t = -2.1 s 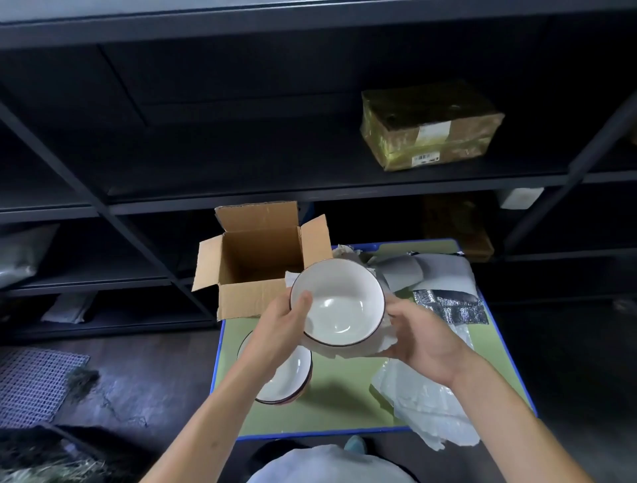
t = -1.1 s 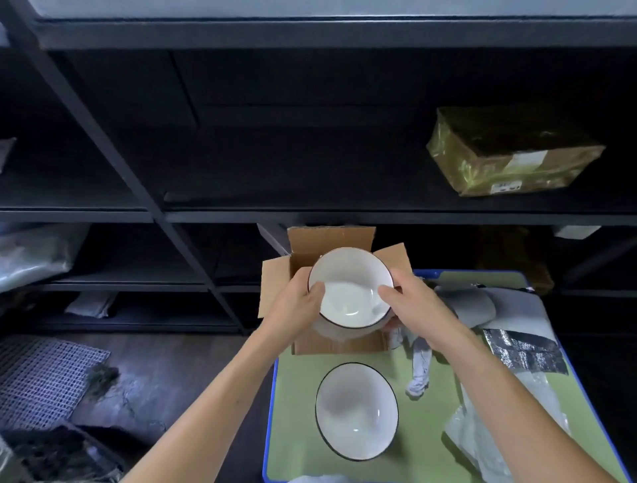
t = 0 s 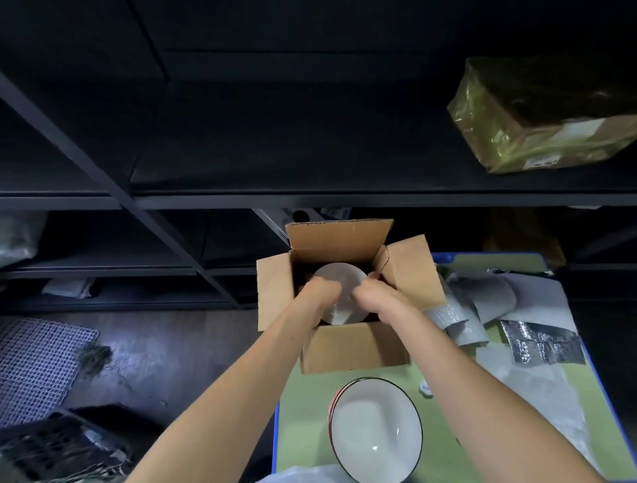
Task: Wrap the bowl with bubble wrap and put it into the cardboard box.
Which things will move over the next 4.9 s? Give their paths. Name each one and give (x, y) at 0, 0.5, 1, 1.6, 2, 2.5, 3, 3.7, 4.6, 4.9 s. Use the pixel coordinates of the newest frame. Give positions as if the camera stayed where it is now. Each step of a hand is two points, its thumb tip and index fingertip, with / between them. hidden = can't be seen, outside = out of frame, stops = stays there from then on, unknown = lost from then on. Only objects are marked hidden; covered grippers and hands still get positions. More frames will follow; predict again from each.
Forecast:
left hand: (330, 288)/(313, 287) (336, 289)/(328, 289) (336, 288)/(332, 289) (337, 284)/(325, 276) (329, 266)/(334, 254) (310, 337)/(316, 322) (311, 334)/(310, 317) (320, 328)/(318, 327) (334, 327)/(335, 310) (355, 355)/(356, 339)
right hand: (358, 291)/(369, 281) (367, 304)/(370, 295) (359, 299)/(369, 290) (359, 296)/(366, 286) (366, 303)/(360, 287) (368, 341)/(360, 311) (357, 321)/(363, 307) (327, 315)/(346, 286) (356, 325)/(355, 302) (389, 362)/(380, 334)

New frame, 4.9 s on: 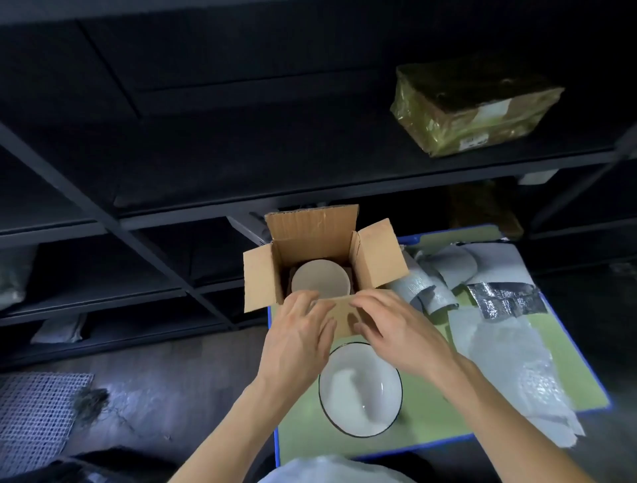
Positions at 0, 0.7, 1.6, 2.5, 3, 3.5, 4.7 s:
white bowl with dark rim: (360, 389) (360, 389) (360, 389) (361, 387) (392, 370) (467, 349) (383, 330)
bubble wrap sheet: (518, 367) (518, 367) (496, 355) (420, 346) (435, 347) (496, 395) (417, 376)
left hand: (329, 319)/(329, 307) (483, 352)/(475, 328) (463, 315)/(468, 316) (321, 366)/(323, 352) (348, 346)/(352, 339) (425, 334)/(428, 332) (334, 318)/(326, 352)
right hand: (359, 320)/(350, 299) (515, 378)/(509, 348) (530, 351)/(534, 334) (442, 339)/(457, 348) (459, 344)/(441, 340) (488, 347)/(466, 343) (405, 307)/(391, 308)

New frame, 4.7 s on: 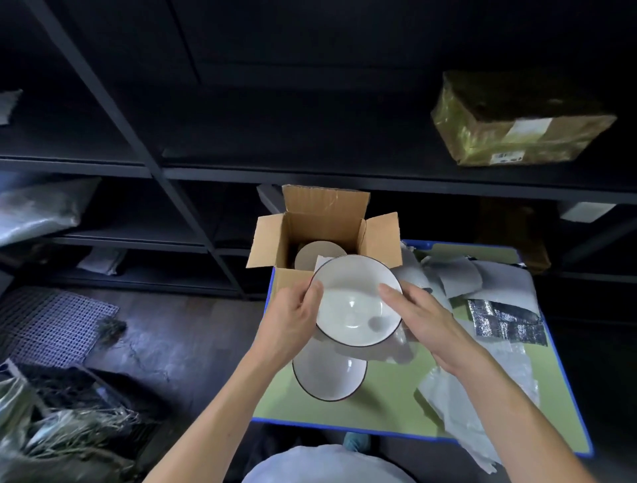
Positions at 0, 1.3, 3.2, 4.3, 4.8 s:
white bowl with dark rim: (356, 300) (324, 294) (326, 253) (323, 256) (320, 254)
bubble wrap sheet: (380, 352) (328, 345) hidden hidden hidden
left hand: (317, 281)/(301, 306) (287, 259)/(280, 285) (317, 248)/(296, 240) (305, 253)/(296, 236) (297, 235)/(304, 229)
right hand: (382, 285)/(372, 286) (357, 290)/(340, 283) (333, 252)/(356, 243) (348, 250)/(348, 239) (313, 264)/(331, 242)

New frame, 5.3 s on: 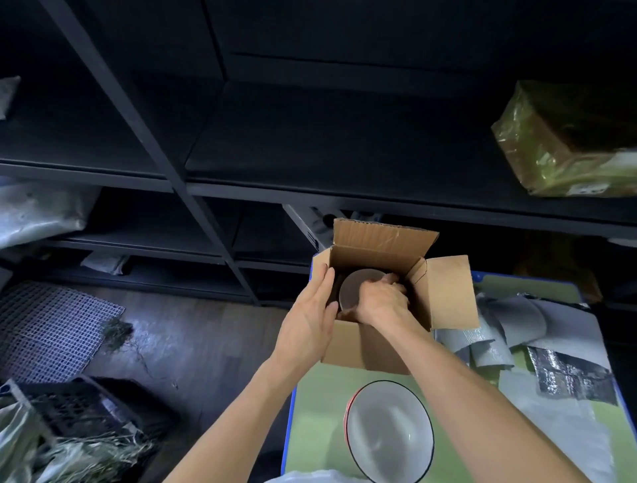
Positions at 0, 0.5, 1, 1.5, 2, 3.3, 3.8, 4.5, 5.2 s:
white bowl with dark rim: (390, 432) (390, 432) (390, 432) (390, 432) (390, 432) (390, 432) (390, 432) (398, 437) (519, 446)
bubble wrap sheet: (567, 445) (567, 445) (567, 445) (567, 445) (567, 445) (535, 417) (485, 416) (480, 423) outside
left hand: (331, 297)/(328, 263) (334, 298)/(330, 263) (344, 324)/(347, 295) (451, 394)/(461, 380) (536, 444)/(521, 410) (503, 373)/(501, 369) (402, 395)/(405, 385) (362, 400)/(375, 387) (482, 417)/(494, 396)
right hand: (344, 312)/(375, 284) (354, 310)/(374, 283) (391, 321)/(391, 317) (477, 386)/(468, 375) outside/(582, 463) (568, 412)/(582, 429) (518, 401)/(550, 423) (511, 425)/(504, 412) (552, 470)/(534, 438)

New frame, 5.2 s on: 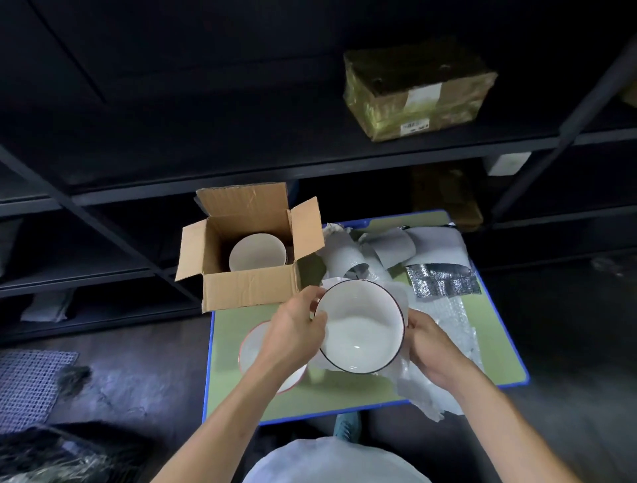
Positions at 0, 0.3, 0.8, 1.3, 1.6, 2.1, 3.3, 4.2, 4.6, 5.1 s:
white bowl with dark rim: (359, 327) (368, 319) (338, 305) (281, 287) (247, 268) (239, 236) (257, 251) stops
bubble wrap sheet: (398, 357) (404, 357) (378, 342) (297, 329) (237, 313) (230, 272) hidden hidden hidden hidden
left hand: (320, 310)/(330, 292) (329, 313)/(336, 296) (312, 291)/(314, 278) (249, 271)/(264, 277) (221, 252)/(226, 251) (208, 229)/(224, 228) (237, 254)/(229, 229) (238, 259)/(225, 230) (237, 258)/(225, 228) (234, 251)/(222, 225)
right hand: (385, 336)/(370, 317) (395, 312)/(376, 309) (377, 269)/(343, 277) (307, 268)/(296, 274) (285, 257)/(276, 271) (276, 233)/(268, 231) (282, 248)/(289, 234) (281, 242)/(286, 230) (278, 244)/(285, 228) (277, 248)/(286, 232)

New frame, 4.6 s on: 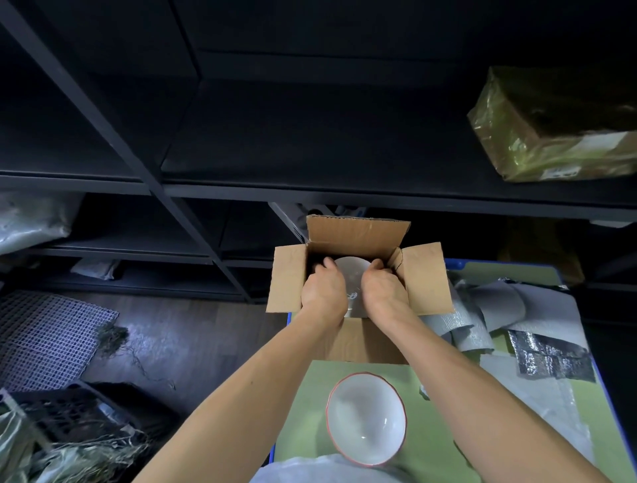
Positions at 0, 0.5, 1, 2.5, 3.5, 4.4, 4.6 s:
bubble wrap sheet: (547, 412) (547, 412) (547, 412) (547, 412) (515, 418) (450, 408) (453, 407)
left hand: (331, 290)/(321, 252) (333, 285)/(323, 252) (327, 329)/(333, 326) (515, 449)/(513, 398) (483, 378)/(486, 374) (341, 386)/(350, 360) (342, 383)/(353, 362)
right hand: (378, 282)/(385, 264) (379, 289)/(387, 269) (391, 327)/(384, 313) outside/(584, 454) (549, 414)/(557, 402) (474, 416)/(469, 407) (483, 419)/(481, 418)

